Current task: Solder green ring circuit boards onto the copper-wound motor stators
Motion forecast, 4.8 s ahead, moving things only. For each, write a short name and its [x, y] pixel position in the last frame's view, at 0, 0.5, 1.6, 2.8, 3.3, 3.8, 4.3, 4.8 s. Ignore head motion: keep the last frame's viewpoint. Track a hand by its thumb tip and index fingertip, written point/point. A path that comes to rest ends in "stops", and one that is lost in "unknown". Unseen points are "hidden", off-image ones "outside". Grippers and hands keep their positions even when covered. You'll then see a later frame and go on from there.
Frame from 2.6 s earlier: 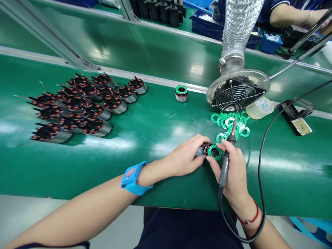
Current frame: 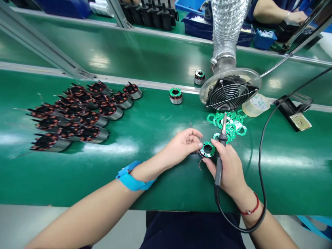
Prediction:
soldering iron: [220, 163] [224, 171] [219, 163] [242, 170] [245, 177] [219, 164] [222, 161] [218, 169]
left hand: [203, 144]/[202, 141] [201, 143]/[200, 147] [201, 143]/[199, 146] [198, 145]/[198, 149] [197, 144]/[197, 148] [197, 144]/[199, 148] [201, 147]/[200, 148] [201, 147]/[207, 137]
right hand: [205, 158]/[209, 140] [214, 157]/[210, 143] [211, 156]/[206, 139] [223, 162]/[226, 147] [226, 171]/[225, 161] [211, 158]/[204, 139] [206, 157]/[210, 141] [210, 160]/[205, 145]

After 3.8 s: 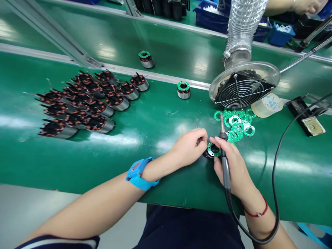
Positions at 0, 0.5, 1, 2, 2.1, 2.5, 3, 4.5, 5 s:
soldering iron: [225, 165] [228, 161] [225, 169] [257, 183] [255, 173] [233, 162] [231, 167] [230, 163] [240, 164]
copper-wound stator: [212, 151] [213, 150] [213, 151] [212, 152] [212, 151] [210, 149] [213, 150] [219, 149] [214, 146]
green ring circuit board: [214, 148] [215, 147] [214, 150] [214, 149] [214, 149] [214, 148] [215, 148] [221, 147] [216, 144]
left hand: [203, 141]/[204, 145] [207, 145]/[206, 146] [207, 146]/[214, 135] [204, 141]/[209, 135] [205, 142]/[210, 136] [210, 156]/[213, 138] [211, 155]/[216, 140] [209, 146]/[212, 146] [212, 152]/[218, 139]
right hand: [216, 158]/[212, 137] [212, 156]/[217, 140] [215, 159]/[213, 144] [236, 174]/[236, 161] [237, 164]/[244, 149] [217, 153]/[225, 135] [216, 156]/[224, 141] [217, 154]/[223, 140] [225, 153]/[231, 138]

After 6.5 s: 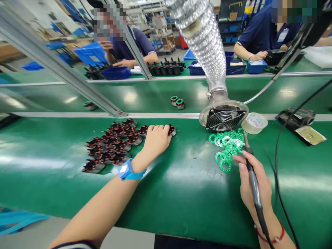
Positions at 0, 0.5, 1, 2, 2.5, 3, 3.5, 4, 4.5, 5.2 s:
soldering iron: [253, 180] [228, 175] [249, 188] [258, 201] [254, 205] [249, 204] [247, 192] [230, 187] [233, 180] [226, 185]
copper-wound stator: [171, 131] [202, 156] [204, 171] [204, 165] [206, 165] [206, 165] [203, 174] [207, 175] [212, 172] [211, 172]
green ring circuit board: [225, 166] [221, 167] [219, 169] [219, 169] [219, 169] [219, 169] [225, 169] [223, 175] [226, 171] [217, 170]
left hand: [170, 136]/[169, 132] [204, 163]/[203, 150] [200, 175]/[213, 167] [204, 170]/[213, 160] [204, 168]/[214, 162] [205, 169]/[214, 163] [209, 186]/[208, 159] [205, 182]/[211, 170] [205, 173]/[207, 180] [216, 178]/[221, 164]
right hand: [241, 166]/[243, 154] [225, 173]/[218, 161] [233, 179]/[231, 168] [237, 189]/[237, 184] [234, 191]/[234, 187] [234, 187]/[232, 169] [228, 177]/[234, 165] [214, 182]/[219, 163] [221, 174]/[222, 156] [220, 177]/[215, 160]

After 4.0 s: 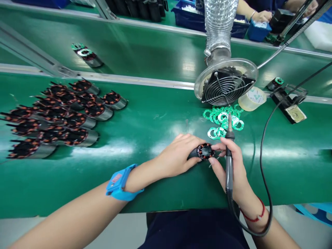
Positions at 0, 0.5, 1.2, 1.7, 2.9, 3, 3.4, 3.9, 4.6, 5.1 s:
soldering iron: [229, 163] [231, 155] [223, 161] [231, 160] [217, 155] [220, 158] [237, 164] [248, 169] [222, 158] [229, 153]
copper-wound stator: [202, 152] [210, 150] [208, 149] [212, 145] [207, 148] [208, 147] [207, 147] [207, 147] [207, 147] [213, 143]
green ring circuit board: [219, 151] [221, 147] [212, 147] [215, 143] [208, 145] [209, 145] [208, 145] [208, 145] [209, 145] [215, 141]
left hand: [199, 159]/[205, 147] [201, 150]/[203, 157] [212, 155]/[218, 141] [213, 150]/[218, 145] [203, 143]/[200, 144] [206, 144]/[203, 146] [198, 141]/[198, 145] [196, 141]/[197, 145] [197, 141]/[197, 145] [200, 144]/[198, 149]
right hand: [211, 159]/[218, 140] [217, 150]/[219, 132] [216, 153]/[211, 137] [220, 151]/[220, 139] [201, 153]/[207, 133] [204, 155]/[207, 135] [220, 154]/[219, 141] [229, 163]/[225, 156] [212, 153]/[206, 135] [213, 149]/[217, 130]

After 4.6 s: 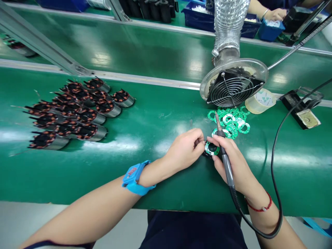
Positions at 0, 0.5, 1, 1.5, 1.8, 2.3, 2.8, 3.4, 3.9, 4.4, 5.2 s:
soldering iron: [226, 161] [233, 156] [225, 163] [232, 169] [257, 170] [254, 170] [230, 157] [224, 162] [230, 174] [250, 179] [235, 160]
copper-wound stator: [210, 149] [217, 145] [210, 151] [211, 151] [211, 150] [211, 150] [215, 147] [209, 152] [206, 152] [207, 152] [209, 151]
green ring circuit board: [212, 147] [219, 143] [212, 149] [212, 148] [212, 148] [213, 148] [217, 146] [209, 150] [208, 150] [209, 150] [213, 149]
left hand: [200, 142]/[200, 146] [204, 145]/[201, 151] [209, 143]/[210, 147] [204, 141]/[204, 146] [200, 142]/[202, 146] [201, 142]/[202, 146] [208, 146]/[207, 143] [205, 142]/[208, 146] [201, 143]/[201, 146] [200, 143]/[200, 146] [210, 160]/[214, 142]
right hand: [216, 156]/[210, 136] [217, 151]/[221, 133] [208, 158]/[213, 137] [219, 155]/[216, 140] [239, 162]/[235, 149] [237, 162]/[237, 147] [214, 154]/[219, 134] [208, 159]/[210, 139] [217, 159]/[212, 144] [231, 172]/[226, 160] [222, 149]/[226, 137]

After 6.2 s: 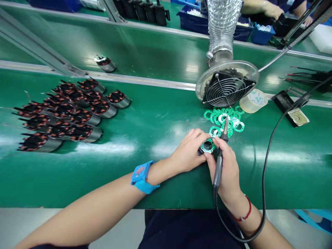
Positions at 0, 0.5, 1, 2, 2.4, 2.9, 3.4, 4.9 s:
soldering iron: [219, 164] [221, 159] [220, 164] [234, 159] [221, 152] [219, 155] [217, 157] [254, 177]
copper-wound stator: [206, 147] [209, 147] [208, 150] [182, 114] [174, 92] stops
green ring circuit board: [208, 145] [211, 146] [210, 148] [181, 110] [173, 88] stops
copper-wound stator: [104, 109] [104, 109] [104, 109] [104, 109] [88, 110] [168, 125] [194, 141] [204, 146]
copper-wound stator: [119, 100] [119, 100] [119, 100] [119, 100] [116, 98] [127, 97] stops
green ring circuit board: hidden hidden hidden [223, 137] [209, 143] [210, 148] [213, 145] [215, 144]
left hand: [208, 152]/[212, 143] [200, 146]/[198, 147] [203, 145]/[201, 148] [182, 122]/[178, 103] [112, 96]/[106, 101] [167, 131]/[170, 131] [196, 150]/[200, 134] [200, 150]/[211, 144]
right hand: [208, 153]/[213, 138] [207, 152]/[213, 137] [206, 155]/[212, 141] [224, 146]/[224, 134] [212, 149]/[212, 139] [212, 152]/[210, 140] [212, 151]/[210, 138] [235, 167]/[235, 161]

